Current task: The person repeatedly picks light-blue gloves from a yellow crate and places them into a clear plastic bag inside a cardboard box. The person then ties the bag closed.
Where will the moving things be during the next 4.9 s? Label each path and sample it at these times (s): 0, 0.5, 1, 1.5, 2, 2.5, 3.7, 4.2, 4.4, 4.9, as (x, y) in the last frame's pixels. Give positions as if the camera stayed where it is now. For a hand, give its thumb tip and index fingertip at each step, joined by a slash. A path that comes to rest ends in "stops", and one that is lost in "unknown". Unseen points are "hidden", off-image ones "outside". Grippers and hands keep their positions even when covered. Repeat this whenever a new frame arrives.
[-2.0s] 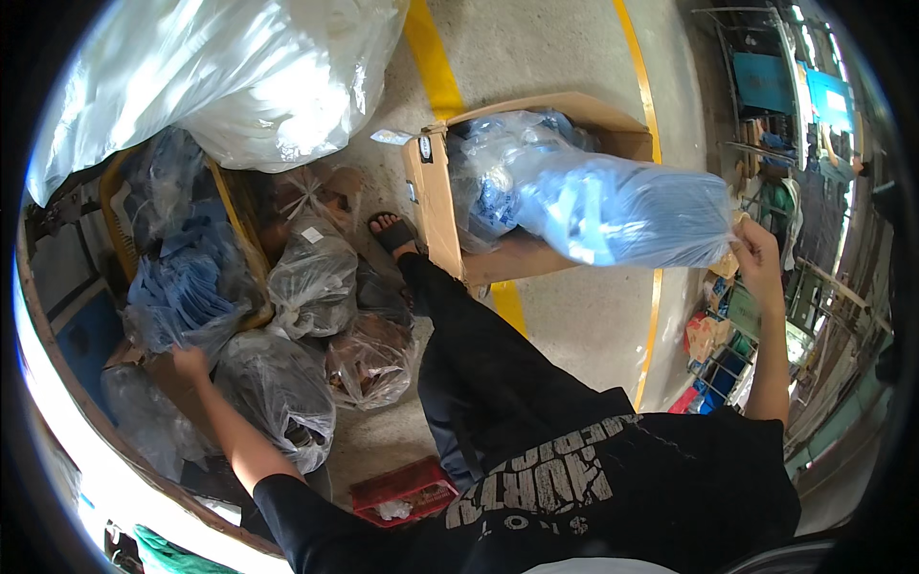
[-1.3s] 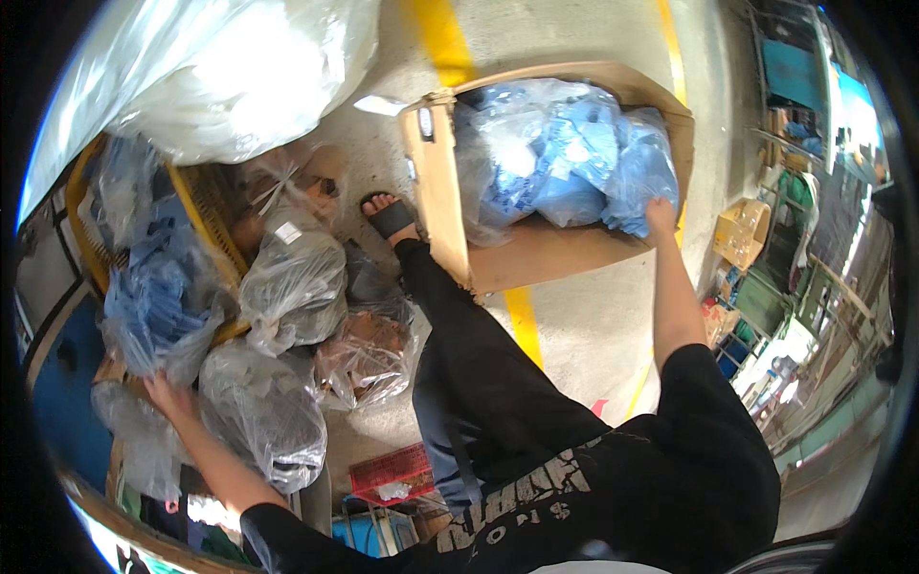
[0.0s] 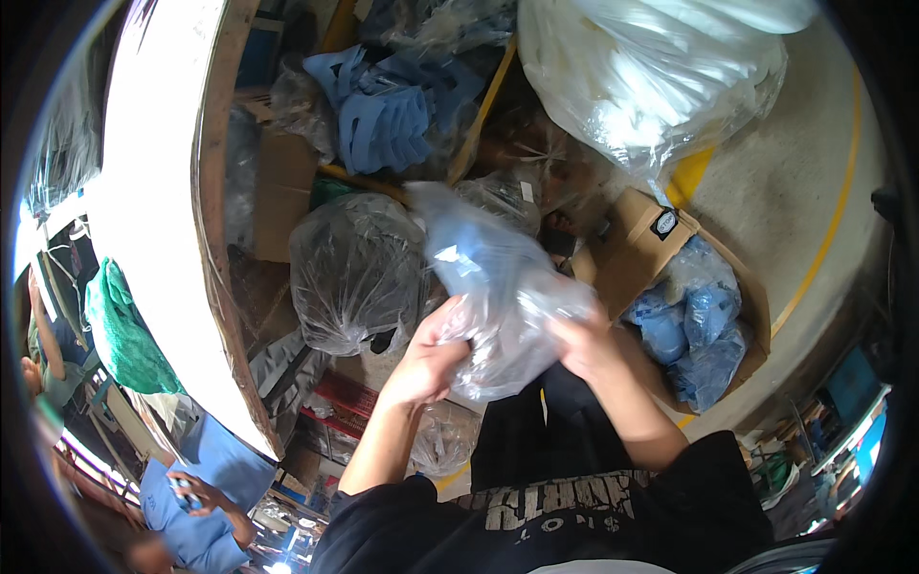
clear bag partly filled with blue pieces: (491, 290) (638, 319) (689, 301) (696, 336) (708, 369) (725, 416) (708, 377) (696, 389) (700, 396) (673, 338)
labelled stack of blue cut pieces: (381, 129) (381, 122) (338, 152) (448, 253) (501, 334) (620, 437) (634, 385) (670, 384) hidden hidden
left hand: (464, 348)/(475, 302) (419, 128)/(361, 105) (319, 175)/(308, 164) (402, 295)/(396, 263) (466, 357)/(467, 325) (598, 440)/(620, 403) (641, 373)/(627, 365) (643, 366)/(639, 332) (628, 388)/(622, 374) (636, 350)/(637, 330)
right hand: (548, 325)/(545, 286) (710, 390)/(713, 364) (752, 391)/(749, 366) (730, 409)/(730, 396) (744, 426)/(742, 415) (732, 415)/(730, 390) (693, 385)/(699, 369) (684, 401)/(714, 378) (690, 419)/(705, 394) (638, 374)/(645, 349)

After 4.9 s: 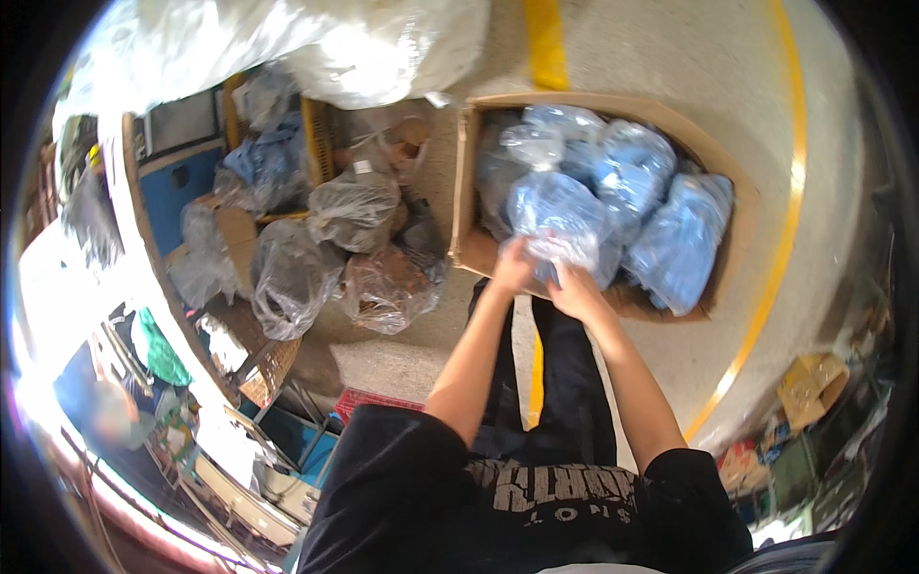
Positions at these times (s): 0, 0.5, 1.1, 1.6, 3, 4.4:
clear bag partly filled with blue pieces: (557, 222) (564, 229) (447, 181) (447, 181) hidden hidden
small labelled bag of blue pieces: (270, 169) (270, 169) (267, 169) (346, 187) (546, 199) (546, 199)
large clear bag of blue pieces: hidden hidden (306, 168) (306, 168) (241, 193) (652, 263)
left hand: (534, 258)/(534, 236) (303, 219)/(301, 208) (287, 197)/(289, 194) (295, 237)/(292, 224) (217, 279)/(225, 273) (701, 436)/(705, 431)
right hand: (551, 284)/(549, 253) (553, 273)/(556, 266) (363, 200)/(362, 188) (341, 229)/(333, 217) (417, 224)/(416, 215) (706, 332)/(690, 322)

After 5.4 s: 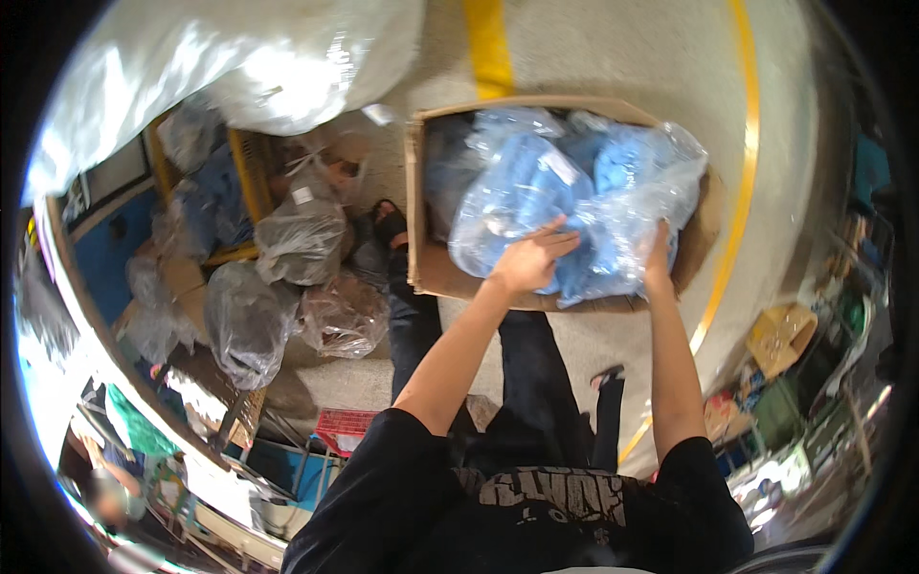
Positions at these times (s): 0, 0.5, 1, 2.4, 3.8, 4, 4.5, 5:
large clear bag of blue pieces: (632, 208) (619, 207) (609, 187) stops
loose clear bag of blue pieces: (184, 227) (184, 227) (184, 227) (296, 247) (492, 196) (440, 218) (410, 211) (352, 183)
stack of blue cut pieces: hidden hidden hidden hidden (244, 184) (244, 184) (246, 186) (293, 250)
left hand: (543, 262)/(575, 244) (251, 243)/(241, 231) (223, 228)/(203, 227) (336, 340)/(341, 333) (257, 214)/(264, 211) (258, 184)/(255, 187) (250, 194)/(240, 182) (306, 243)/(320, 199)
right hand: (625, 237)/(654, 212) (581, 260)/(610, 245) (426, 167)/(416, 145) (257, 282)/(224, 243) (474, 204)/(475, 186) (481, 218)/(484, 196) (544, 250)/(560, 202) (471, 251)/(482, 164)

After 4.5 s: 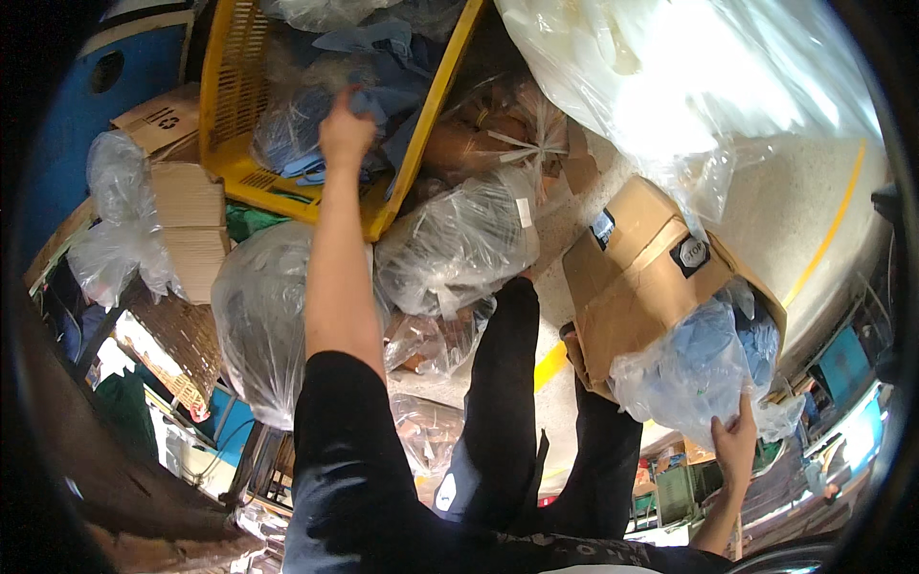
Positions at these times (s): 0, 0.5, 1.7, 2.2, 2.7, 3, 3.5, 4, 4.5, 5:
loose clear bag of blue pieces: (692, 366) (765, 408) (724, 412) (712, 383) (682, 348) (696, 347) (687, 349) hidden hidden hidden
stack of blue cut pieces: (373, 105) (700, 451) (724, 412) hidden hidden hidden hidden hidden hidden hidden
small crumpled bag of blue pieces: (292, 129) (292, 129) (292, 129) (292, 129) (294, 128) (293, 122) (358, 179) (692, 334) (706, 345) (706, 345)
rubber-banded bundle of blue pieces: hidden hidden hidden hidden (338, 167) (338, 167) (338, 167) (338, 167) (322, 163) (356, 175)
left hand: (364, 116)/(351, 87) (664, 408)/(693, 356) (676, 376)/(648, 331) (363, 179)/(326, 159) (328, 150)/(286, 106) (304, 147)/(272, 115) (357, 266)/(353, 240) (638, 377)/(664, 360) (348, 180)/(336, 161) (309, 190)/(320, 201)
right hand: (721, 417)/(742, 386) (720, 428)/(765, 380) (744, 440)/(781, 402) (716, 398)/(729, 360) (686, 314)/(720, 295) (659, 305)/(679, 283) (706, 332)/(714, 297) (695, 395)/(720, 371) (696, 374)/(693, 363) (522, 254)/(549, 178)

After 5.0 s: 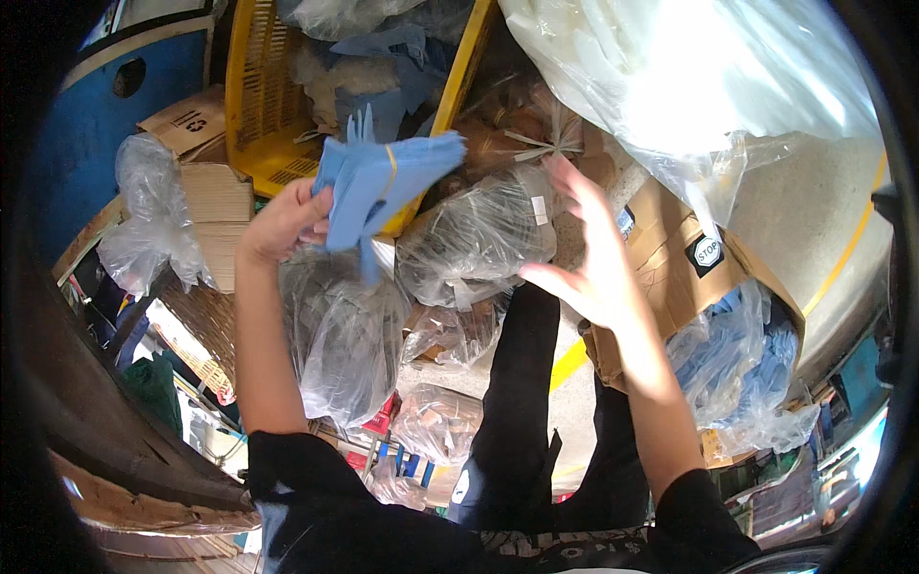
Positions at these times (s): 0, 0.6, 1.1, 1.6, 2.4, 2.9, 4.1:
rubber-banded bundle of blue pieces: (376, 175) (620, 258) (635, 229) (574, 268) (704, 392) (553, 361) (612, 31)
rubber-banded bundle of blue pieces: (370, 103) (370, 103) (373, 111) (377, 108) (521, 368) (554, 361) (598, 16)
full clear bag of blue pieces: (342, 14) (342, 14) (342, 14) (342, 14) (342, 14) (342, 14) outside
left hand: (331, 189)/(342, 199) (393, 127)/(357, 105) (390, 126)/(354, 112) (375, 130)/(354, 114) (385, 276)/(472, 268) (511, 308)/(515, 279) (378, 58)/(378, 49)
right hand: (526, 251)/(553, 178) (647, 263)/(646, 233) (655, 267)/(664, 241) (578, 330)/(591, 296) (684, 439)/(719, 445) (547, 388)/(531, 381) (636, 27)/outside

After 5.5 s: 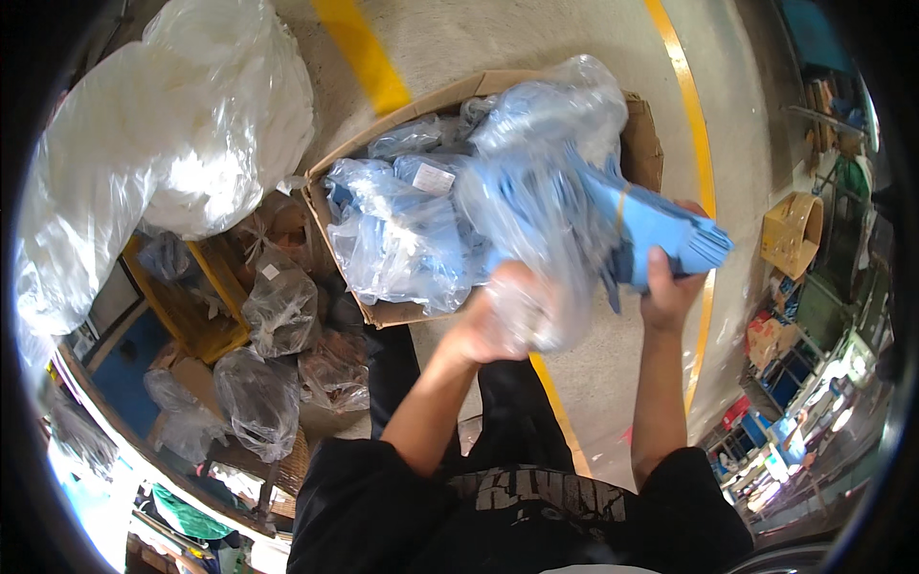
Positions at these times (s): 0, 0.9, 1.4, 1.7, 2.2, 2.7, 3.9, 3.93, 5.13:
rubber-banded bundle of blue pieces: (639, 227) (516, 115) (442, 121) (369, 228) (335, 232) (314, 282) (477, 354) (489, 368) hidden
rubber-banded bundle of blue pieces: (639, 215) (505, 119) (447, 114) (367, 234) (334, 237) (307, 267) (467, 361) (475, 375) hidden
full clear bag of blue pieces: (538, 194) (457, 155) (485, 129) stops
long clear bag with blue pieces: (165, 258) (165, 258) (165, 258) (165, 258) (157, 247) (183, 347) (387, 304) (397, 306) (421, 253)
left hand: (530, 338)/(553, 286) (518, 234)/(511, 192) (227, 307)/(215, 297) (197, 269)/(180, 260) (160, 267)/(158, 264) (172, 427)/(170, 416) (475, 546)/(512, 544) (487, 558)/(528, 565) (298, 338)/(316, 320)
right hand: (652, 255)/(683, 208) (527, 166)/(544, 108) (466, 144)/(453, 105) (387, 260)/(374, 220) (351, 265)/(331, 223) (315, 277)/(328, 202) (479, 405)/(526, 295) (478, 415)/(526, 307) (569, 309)/(569, 314)

